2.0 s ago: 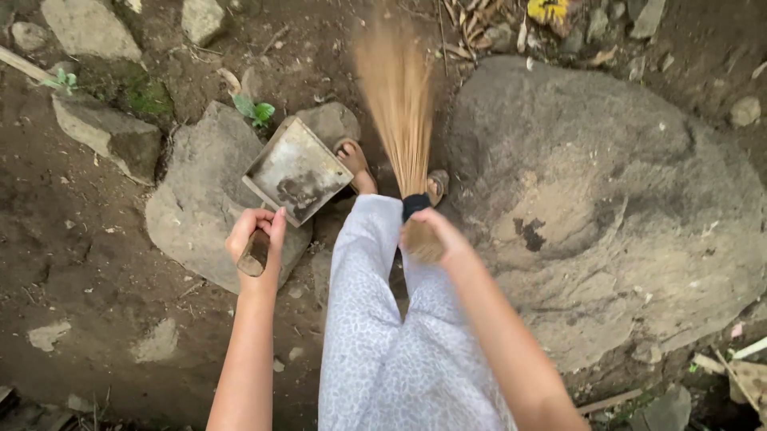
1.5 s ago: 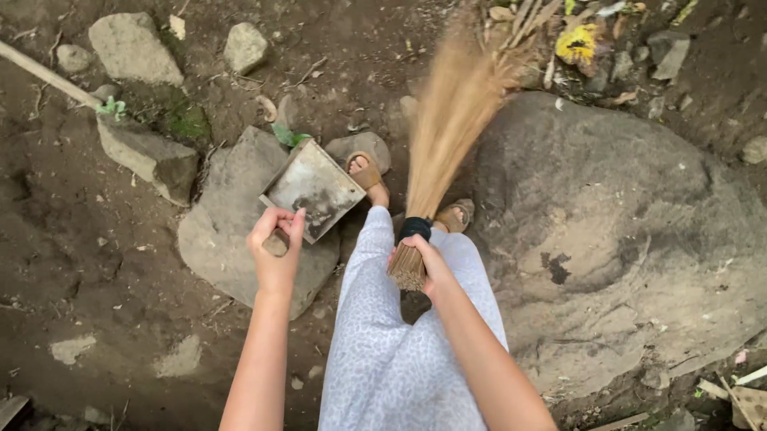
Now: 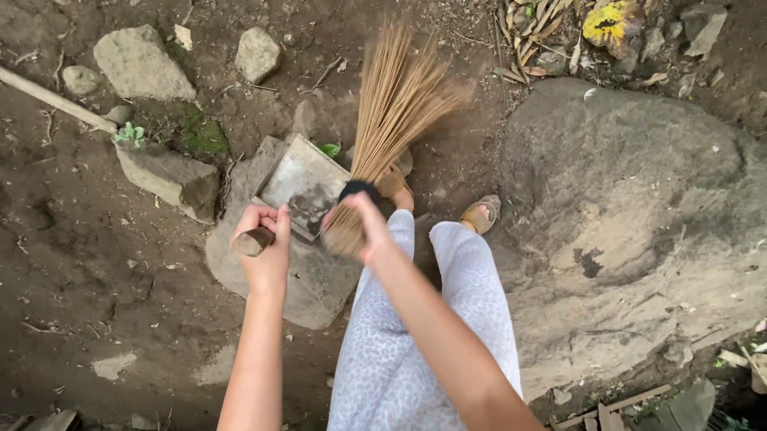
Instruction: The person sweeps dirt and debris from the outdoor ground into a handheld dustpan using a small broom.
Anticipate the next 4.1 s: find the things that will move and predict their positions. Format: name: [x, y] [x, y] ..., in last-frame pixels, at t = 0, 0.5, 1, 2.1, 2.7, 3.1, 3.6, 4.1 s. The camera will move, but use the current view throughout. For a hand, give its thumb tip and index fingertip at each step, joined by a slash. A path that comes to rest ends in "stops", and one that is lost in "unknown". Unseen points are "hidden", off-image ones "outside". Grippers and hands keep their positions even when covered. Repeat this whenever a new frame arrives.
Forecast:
straw hand broom: [378, 144] [406, 119] [391, 43] [648, 73] [660, 94] [682, 67] [639, 49] [585, 5]
metal dustpan with wooden handle: [302, 188] [311, 166] [367, 114] [561, 15] [584, 21] [616, 12] [612, 11] outside
left hand: [285, 209]/[277, 219] [283, 178]/[275, 189] [337, 118]/[329, 129] [544, 26]/[531, 34] [565, 29]/[552, 34] [596, 13]/[582, 21] [592, 1]/[579, 7] outside
right hand: [348, 199]/[337, 205] [420, 155]/[405, 163] [409, 96]/[391, 109] [605, 145]/[591, 152] [628, 169]/[615, 175] [653, 113]/[639, 122] [645, 90]/[637, 95] [555, 79]/[537, 83]

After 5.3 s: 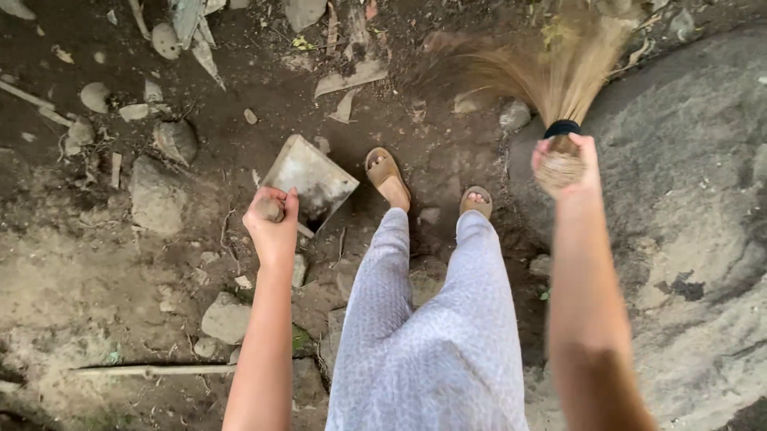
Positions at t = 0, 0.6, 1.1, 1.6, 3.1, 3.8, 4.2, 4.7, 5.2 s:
straw hand broom: [566, 102] [245, 138] [473, 100] [341, 39] [542, 27] outside outside outside outside
metal dustpan with wooden handle: [307, 186] [288, 187] [280, 147] [302, 112] outside outside outside outside outside
left hand: [294, 191]/[285, 202] [234, 193]/[228, 206] [258, 167]/[255, 178] [273, 119]/[267, 129] outside outside outside/[134, 1] outside outside
right hand: [566, 137]/[538, 143] [278, 169]/[273, 179] [440, 166]/[431, 168] [366, 72]/[359, 80] [520, 86]/[498, 92] outside outside/[153, 1] outside [356, 13]/[344, 22]

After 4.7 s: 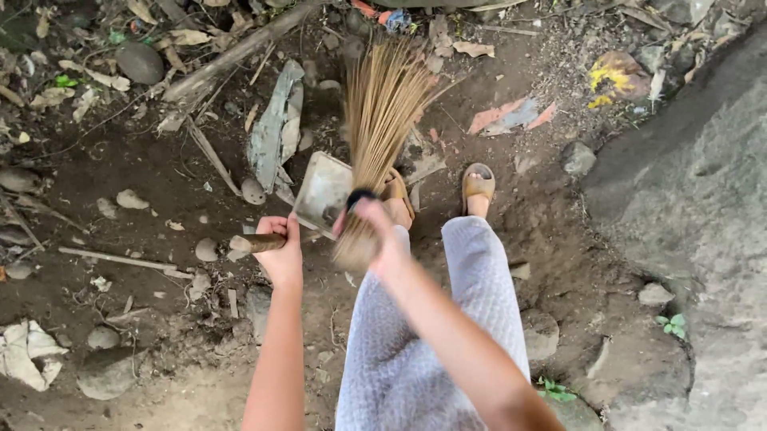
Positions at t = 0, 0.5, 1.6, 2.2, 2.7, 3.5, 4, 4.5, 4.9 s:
straw hand broom: [374, 150] [483, 139] [553, 90] [671, 95] outside outside [737, 122] outside outside
metal dustpan with wooden handle: [326, 195] [335, 191] [478, 105] [564, 66] [642, 34] outside outside outside outside
left hand: [293, 215]/[288, 227] [301, 205]/[296, 217] [445, 107]/[436, 116] [531, 69]/[526, 76] [619, 32]/[612, 38] outside outside outside outside
right hand: [356, 204]/[352, 206] [454, 189]/[442, 195] [528, 137]/[509, 140] [642, 169]/[616, 175] outside [735, 66]/[703, 78] [751, 158]/[716, 158] outside outside

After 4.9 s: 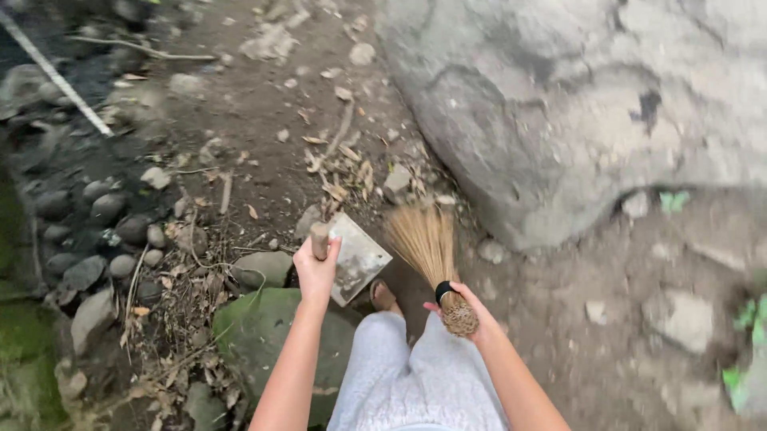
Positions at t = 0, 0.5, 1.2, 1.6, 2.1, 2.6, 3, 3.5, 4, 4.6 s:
straw hand broom: [435, 266] [514, 319] [424, 261] [439, 286] [451, 290] [434, 297] [350, 212] [370, 250] [366, 233] [362, 219]
metal dustpan with wooden handle: [351, 257] [370, 249] [355, 249] [363, 252] [366, 261] [351, 252] [330, 246] [319, 238] stops
left hand: [338, 239]/[329, 242] [356, 237]/[349, 242] [345, 243]/[337, 247] [350, 246]/[343, 249] [357, 253]/[349, 257] [336, 248]/[330, 256] [312, 247]/[306, 254] [313, 236]/[307, 242] [304, 238]/[299, 244] [306, 239]/[300, 244]
right hand: [454, 283]/[439, 294] [511, 334]/[498, 337] [452, 327]/[447, 326] [448, 340]/[451, 333] [440, 332]/[444, 334] [439, 340]/[432, 352] [363, 241]/[352, 250] [382, 274]/[379, 288] [373, 251]/[368, 260] [376, 243]/[382, 252]

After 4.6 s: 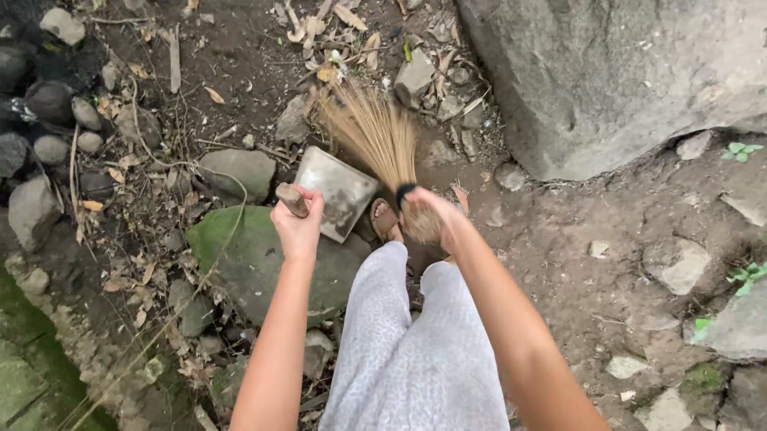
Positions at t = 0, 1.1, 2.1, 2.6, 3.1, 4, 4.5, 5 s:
straw hand broom: [389, 158] [329, 202] [352, 151] [335, 108] [226, 102] [241, 157] [234, 139] [244, 178]
metal dustpan with wooden handle: [332, 194] [168, 202] [165, 215] [137, 200] [111, 187] [102, 177] [108, 172] [90, 172]
left hand: [319, 193]/[310, 201] [143, 196]/[120, 201] [124, 220]/[116, 220] [97, 210]/[89, 210] [70, 186]/[57, 182] [99, 166]/[78, 167] [85, 160]/[69, 160] [76, 163]/[58, 165]
right hand: [409, 197]/[411, 204] [356, 263]/[361, 266] [382, 228]/[391, 226] [361, 192]/[369, 194] [261, 118]/[263, 126] [277, 174]/[286, 180] [276, 183]/[281, 195] [267, 207]/[276, 215]

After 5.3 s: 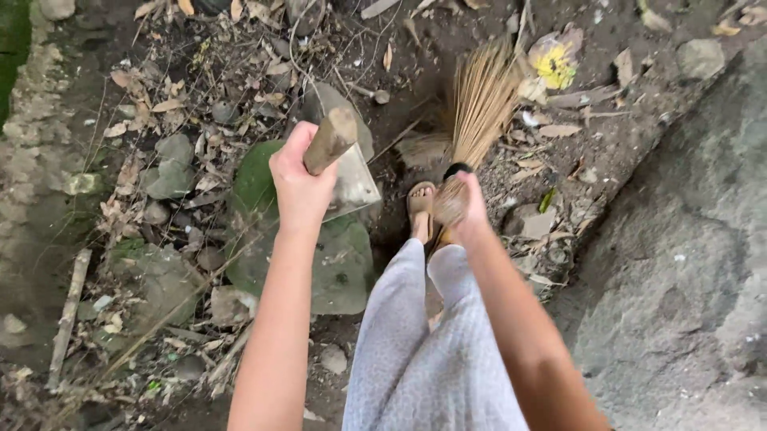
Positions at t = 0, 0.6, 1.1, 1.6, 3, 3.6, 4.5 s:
straw hand broom: [472, 134] [542, 90] [441, 120] [452, 61] outside outside outside
metal dustpan with wooden handle: [342, 180] [341, 165] [379, 134] [409, 87] outside outside outside
left hand: [331, 151]/[324, 144] [352, 129]/[344, 123] [383, 106]/[377, 97] [378, 104]/[380, 100] outside outside outside
right hand: [460, 174]/[444, 180] [489, 176]/[495, 176] [472, 153]/[465, 155] [463, 108]/[442, 118] outside/[519, 12] outside outside

